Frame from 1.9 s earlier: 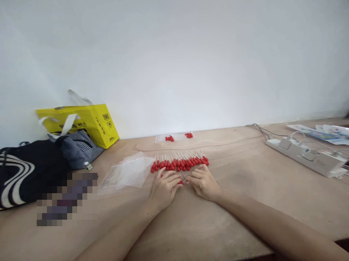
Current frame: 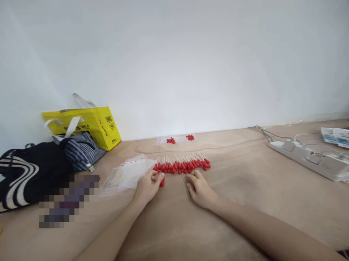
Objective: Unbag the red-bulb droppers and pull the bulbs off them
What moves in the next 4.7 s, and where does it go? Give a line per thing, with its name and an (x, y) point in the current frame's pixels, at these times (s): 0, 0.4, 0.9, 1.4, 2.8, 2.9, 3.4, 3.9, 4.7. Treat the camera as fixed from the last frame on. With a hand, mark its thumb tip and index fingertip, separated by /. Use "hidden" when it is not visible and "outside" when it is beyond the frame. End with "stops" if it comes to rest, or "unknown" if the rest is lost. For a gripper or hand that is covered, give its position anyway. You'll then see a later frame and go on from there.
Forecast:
red rubber bulb: hidden hidden hidden (175, 168) (180, 181) (180, 183) (180, 187) (174, 180) hidden
glass dropper tube: hidden hidden hidden (174, 159) (187, 181) (187, 183) (187, 186) (186, 182) hidden
left hand: (162, 175)/(159, 175) (160, 173)/(159, 176) (175, 171)/(177, 166) (175, 168)/(176, 167) (180, 184)/(183, 179) (180, 183)/(183, 182) (179, 186)/(181, 189) (172, 181)/(176, 177) (171, 172)/(171, 167)
right hand: (191, 183)/(187, 184) (187, 185)/(184, 184) (195, 180)/(191, 182) (192, 182)/(189, 186) (187, 181)/(181, 181) (187, 182)/(182, 183) (187, 185)/(186, 189) (193, 181)/(186, 179) (184, 187)/(182, 177)

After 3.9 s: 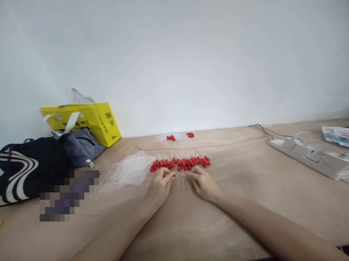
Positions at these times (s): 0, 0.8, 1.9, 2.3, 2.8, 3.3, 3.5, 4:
red rubber bulb: hidden (166, 169) (178, 177) (179, 174) (181, 176) (182, 178) (182, 178) (170, 175)
left hand: (171, 177)/(175, 173) (171, 168)/(171, 163) (173, 179)/(177, 177) (177, 177)/(179, 174) (181, 175)/(184, 175) (177, 177)/(184, 180) (177, 177)/(184, 179) (176, 173)/(176, 168)
right hand: (193, 177)/(185, 175) (184, 183)/(181, 173) (189, 180)/(185, 170) (190, 172)/(189, 173) (190, 174)/(184, 174) (190, 177)/(188, 179) (190, 177)/(188, 179) (194, 174)/(185, 169)

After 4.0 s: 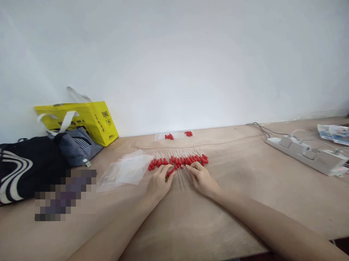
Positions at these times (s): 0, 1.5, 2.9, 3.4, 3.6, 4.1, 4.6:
red rubber bulb: hidden (169, 165) (180, 179) (162, 175) (155, 172) hidden hidden
glass dropper tube: hidden hidden (187, 179) (189, 173) (189, 175) hidden hidden
left hand: (173, 173)/(174, 168) (174, 159)/(177, 160) (179, 180)/(182, 181) (161, 170)/(164, 167) (157, 171)/(159, 164) (161, 166)/(158, 166) (167, 160)/(164, 163)
right hand: (192, 173)/(183, 168) (193, 173)/(191, 174) (185, 178)/(185, 180) (195, 172)/(188, 169) (197, 175)/(187, 172) (185, 181)/(185, 178) (191, 167)/(189, 171)

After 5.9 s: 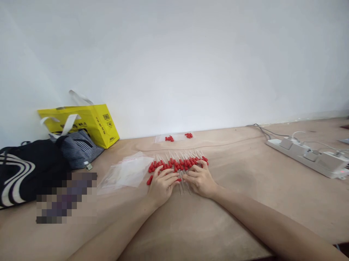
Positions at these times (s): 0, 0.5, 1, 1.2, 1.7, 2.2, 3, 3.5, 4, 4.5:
red rubber bulb: (179, 180) (179, 181) (166, 176) (156, 172) hidden hidden hidden hidden hidden hidden
glass dropper tube: (185, 180) (186, 181) (193, 173) (193, 173) (191, 181) hidden hidden hidden hidden hidden
red rubber bulb: hidden hidden hidden hidden hidden (184, 166) (176, 174) (177, 179) (163, 176) (157, 177)
glass dropper tube: hidden hidden hidden hidden hidden hidden (183, 172) (183, 179) (192, 173) (193, 178)
left hand: (178, 180)/(181, 179) (177, 180)/(180, 182) (167, 177)/(170, 177) (157, 170)/(161, 166) (164, 173)/(163, 169) (188, 169)/(189, 162) (171, 176)/(174, 173) (178, 180)/(180, 179) (161, 177)/(164, 175) (162, 175)/(162, 167)
right hand: (186, 178)/(182, 180) (187, 178)/(185, 181) (195, 173)/(193, 175) (198, 174)/(194, 175) (195, 176)/(191, 180) (202, 168)/(196, 167) (184, 178)/(180, 170) (184, 179)/(182, 180) (196, 172)/(193, 172) (198, 174)/(192, 174)

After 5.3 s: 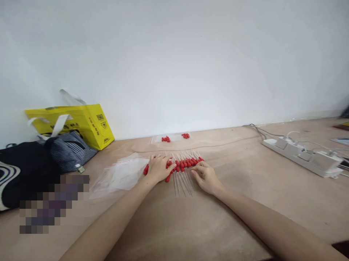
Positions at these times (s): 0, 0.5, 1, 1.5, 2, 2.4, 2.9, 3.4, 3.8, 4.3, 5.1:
red rubber bulb: (168, 165) (161, 169) (173, 180) (175, 184) (175, 185) (175, 185) (158, 178) hidden hidden hidden hidden
glass dropper tube: hidden (169, 162) (181, 179) (182, 183) (183, 184) (182, 186) (192, 172) hidden hidden hidden hidden
red rubber bulb: hidden hidden hidden hidden hidden hidden hidden hidden (179, 164) (167, 160) (175, 179)
glass dropper tube: hidden hidden hidden hidden hidden hidden hidden hidden hidden (172, 150) (182, 179)
left hand: (174, 164)/(173, 160) (165, 168)/(166, 162) (170, 181)/(173, 175) (173, 183)/(176, 185) (171, 184)/(175, 186) (169, 184)/(172, 186) (166, 177)/(160, 176) (178, 170)/(177, 167) (185, 168)/(183, 166) (167, 163)/(169, 162) (175, 182)/(178, 177)
right hand: (193, 171)/(190, 172) (193, 171)/(189, 166) (183, 179)/(177, 178) (183, 181)/(181, 184) (185, 183)/(182, 185) (188, 182)/(186, 184) (196, 174)/(190, 176) (188, 176)/(185, 178) (191, 172)/(187, 173) (191, 167)/(187, 165) (184, 179)/(179, 177)

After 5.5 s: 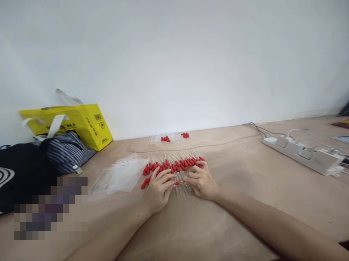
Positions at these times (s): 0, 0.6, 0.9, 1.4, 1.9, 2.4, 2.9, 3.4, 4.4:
red rubber bulb: (177, 183) (154, 179) (156, 179) hidden hidden hidden hidden hidden hidden
glass dropper tube: (184, 183) (194, 172) (191, 180) hidden hidden hidden hidden hidden hidden
red rubber bulb: hidden hidden hidden (166, 167) (164, 166) (175, 181) (177, 182) (161, 175) (149, 179)
glass dropper tube: hidden hidden hidden hidden (170, 156) (182, 180) (184, 182) (195, 176) (190, 182)
left hand: (172, 184)/(175, 186) (163, 178)/(156, 177) (168, 180)/(159, 180) (173, 169)/(168, 171) (165, 166)/(164, 171) (171, 182)/(172, 185) (174, 184)/(176, 185) (160, 180)/(166, 180) (156, 174)/(153, 177)
right hand: (188, 180)/(185, 183) (199, 172)/(192, 173) (192, 174)/(189, 178) (197, 166)/(194, 171) (197, 167)/(194, 168) (184, 180)/(178, 177) (186, 180)/(182, 183) (196, 174)/(192, 177) (189, 178)/(188, 177)

